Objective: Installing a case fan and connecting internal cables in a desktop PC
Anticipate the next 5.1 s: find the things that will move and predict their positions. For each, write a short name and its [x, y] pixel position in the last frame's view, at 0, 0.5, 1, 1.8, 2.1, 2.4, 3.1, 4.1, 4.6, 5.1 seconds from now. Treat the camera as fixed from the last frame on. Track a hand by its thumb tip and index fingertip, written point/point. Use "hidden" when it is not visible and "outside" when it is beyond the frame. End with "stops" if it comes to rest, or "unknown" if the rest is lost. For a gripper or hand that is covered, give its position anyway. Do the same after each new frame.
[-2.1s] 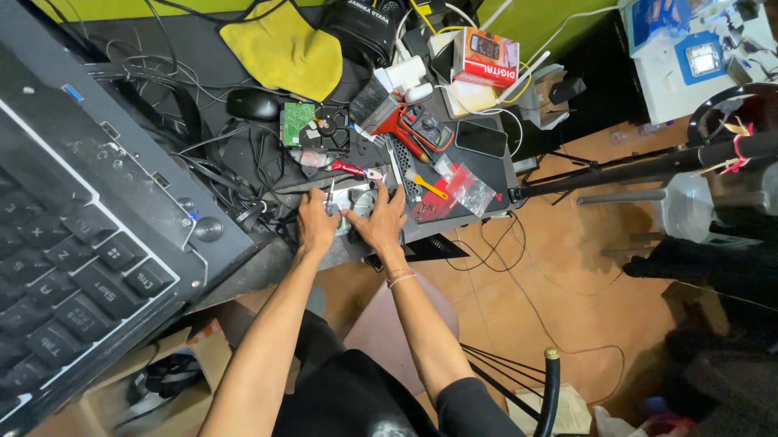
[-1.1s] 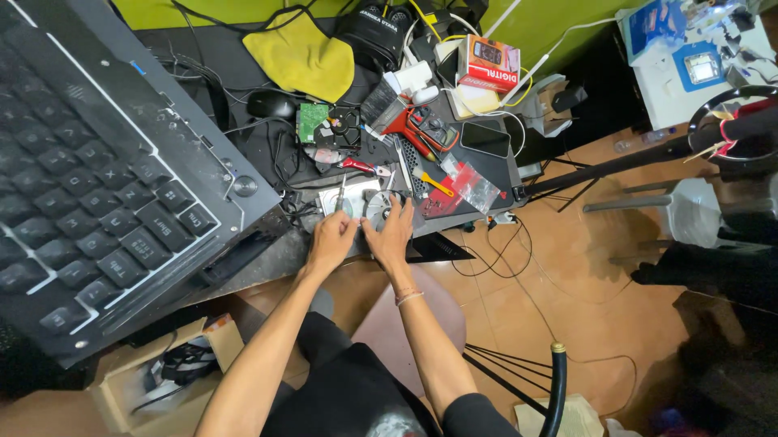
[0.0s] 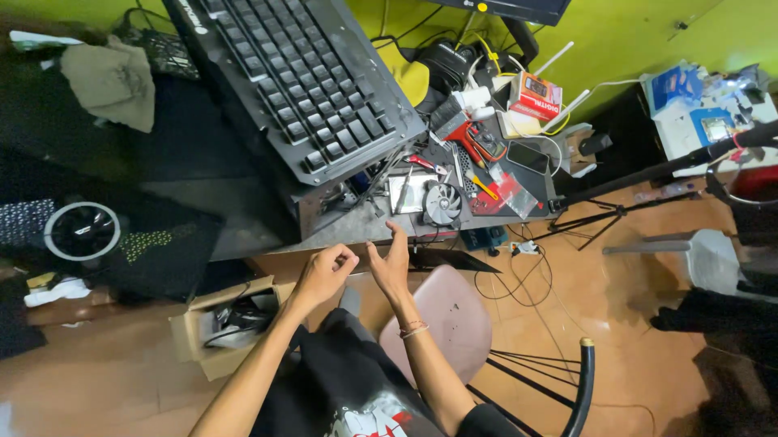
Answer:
black case fan with pale blades: [442, 203] [442, 203] [442, 203] [439, 202] [423, 225] [390, 250] [349, 215] [365, 196] [355, 212] [365, 192]
dark-handled screwdriver: [402, 193] [402, 193] [402, 193] [401, 206] [382, 233] [351, 257] [278, 256] [287, 249] [282, 245] [263, 239]
left hand: [353, 260]/[354, 260] [402, 237]/[397, 234] [412, 198]/[406, 186] [410, 210]/[406, 196] [384, 246]/[380, 228] [340, 283]/[339, 260] [269, 287]/[264, 261] [283, 276]/[277, 252] [281, 266]/[274, 244] [252, 265]/[250, 240]
right hand: [368, 244]/[388, 221] [424, 226]/[452, 211] [427, 198]/[462, 179] [424, 200]/[458, 179] [404, 227]/[445, 197] [357, 263]/[410, 222] [303, 255]/[385, 198] [319, 226]/[400, 176] [319, 240]/[387, 195] [311, 218]/[403, 181]

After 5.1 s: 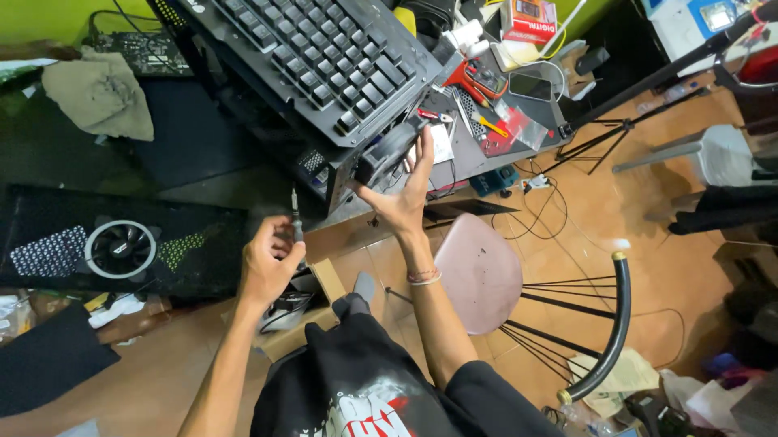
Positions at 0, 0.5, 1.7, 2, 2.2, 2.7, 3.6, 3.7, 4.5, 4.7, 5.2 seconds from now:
black case fan with pale blades: [389, 151] [383, 146] [337, 163] [329, 160] [352, 159] [324, 126] [335, 129] [335, 128] [374, 145] [347, 139] [345, 145]
dark-handled screwdriver: [297, 221] [298, 220] [253, 204] [247, 184] [252, 167] [276, 145] [285, 145] [284, 144] [285, 142] [281, 141] [288, 146]
left hand: [299, 245]/[290, 222] [301, 245]/[291, 221] [252, 230]/[250, 205] [243, 208]/[244, 184] [251, 185]/[253, 164] [262, 164]/[275, 141] [267, 164]/[284, 143] [267, 162]/[283, 142] [268, 150]/[288, 136] [264, 150]/[284, 137] [267, 156]/[290, 140]
right hand: [348, 186]/[431, 128] [342, 185]/[426, 123] [303, 172]/[364, 115] [295, 154]/[337, 133] [325, 162]/[350, 151] [306, 158]/[322, 125] [322, 161]/[337, 141] [323, 161]/[334, 142] [366, 173]/[376, 154] [337, 157]/[358, 143] [368, 177]/[354, 161]

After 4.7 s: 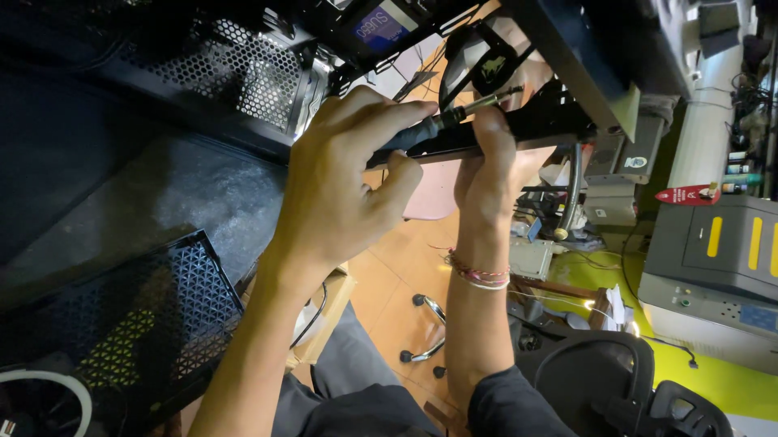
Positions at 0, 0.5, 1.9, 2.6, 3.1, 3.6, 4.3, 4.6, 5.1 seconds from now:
black case fan with pale blades: [494, 67] [502, 81] [506, 52] [500, 52] [498, 54] [497, 55] [475, 92] [514, 83] [593, 65]
dark-handled screwdriver: [440, 121] [455, 126] [431, 118] [439, 113] [455, 109] [470, 97] [474, 87] hidden hidden
left hand: [397, 152]/[433, 109] [408, 162]/[446, 111] [387, 158]/[418, 109] [410, 145]/[433, 105] [416, 132]/[461, 89] [413, 114]/[471, 73] [419, 99]/[476, 54] [429, 97]/[467, 68] [438, 90]/[431, 137]
right hand: [485, 109]/[524, 71] [605, 135]/[539, 110] [573, 125]/[575, 65] [567, 122]/[555, 68] [536, 113]/[534, 93] [550, 106]/[519, 76] [541, 117]/[530, 87] [501, 148]/[501, 113] [594, 114]/[573, 67]

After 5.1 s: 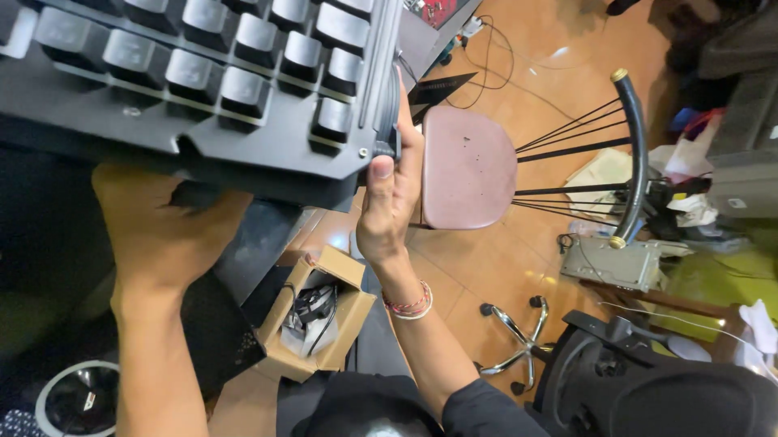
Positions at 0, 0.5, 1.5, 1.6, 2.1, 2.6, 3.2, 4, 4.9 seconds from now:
left hand: [235, 162]/[202, 212] [237, 145]/[218, 197] [229, 144]/[223, 165] [261, 151]/[231, 166] [236, 152]/[206, 204] [238, 152]/[223, 202] [241, 148]/[225, 181] [232, 151]/[187, 220] [236, 139]/[219, 174]
right hand: [384, 162]/[388, 109] [400, 165]/[397, 102] [395, 162]/[400, 111] [393, 161]/[398, 110] [378, 166]/[383, 110] [414, 170]/[403, 126] [387, 159]/[387, 106] [381, 166]/[387, 105] [370, 165]/[371, 110]

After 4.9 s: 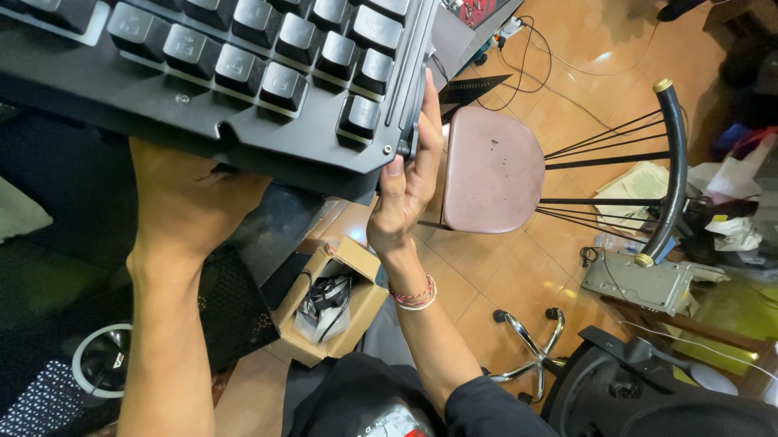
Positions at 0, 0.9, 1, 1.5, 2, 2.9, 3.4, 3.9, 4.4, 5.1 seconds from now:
black case fan with pale blades: [413, 115] [402, 163] [401, 167] [396, 190] [405, 194] [383, 207] [378, 206] [382, 188] [389, 174] [393, 154]
left hand: [273, 127]/[256, 160] [274, 135]/[256, 163] [278, 138]/[260, 162] [281, 160]/[252, 211] [286, 158]/[282, 158] [298, 160]/[281, 151] [305, 157]/[283, 155] [285, 164]/[262, 203] [282, 164]/[259, 187] [273, 174]/[246, 184]
right hand: [398, 161]/[403, 108] [397, 156]/[377, 146] [400, 158]/[378, 144] [399, 140]/[381, 142] [440, 155]/[414, 140] [405, 157]/[407, 186] [395, 167]/[384, 159] [395, 162]/[389, 137] [390, 163]/[387, 128] [380, 162]/[385, 124]

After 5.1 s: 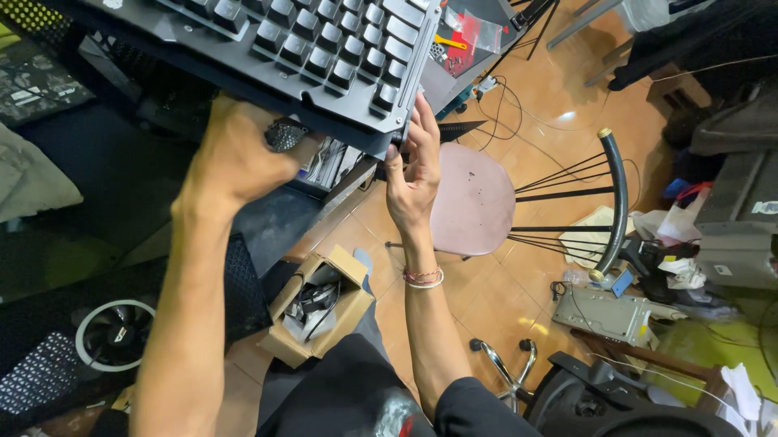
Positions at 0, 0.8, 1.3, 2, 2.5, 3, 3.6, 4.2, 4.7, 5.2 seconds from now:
black case fan with pale blades: [399, 140] [408, 128] [408, 128] [407, 129] [407, 131] [407, 133] [408, 130] [405, 139] [367, 145] [358, 140]
left hand: [320, 139]/[297, 147] [300, 129]/[264, 152] [302, 111]/[279, 68] [286, 109]/[265, 77] [294, 113]/[276, 73] [282, 123]/[268, 81] [277, 116]/[269, 83] [286, 118]/[260, 69] [270, 107]/[233, 99] [262, 112]/[242, 100]
right hand: [390, 144]/[395, 118] [394, 143]/[401, 115] [392, 144]/[400, 117] [389, 147]/[398, 121] [389, 148]/[397, 124] [388, 147]/[396, 126] [389, 146]/[397, 125] [391, 150]/[395, 127] [375, 154]/[388, 132] [388, 161]/[403, 167]

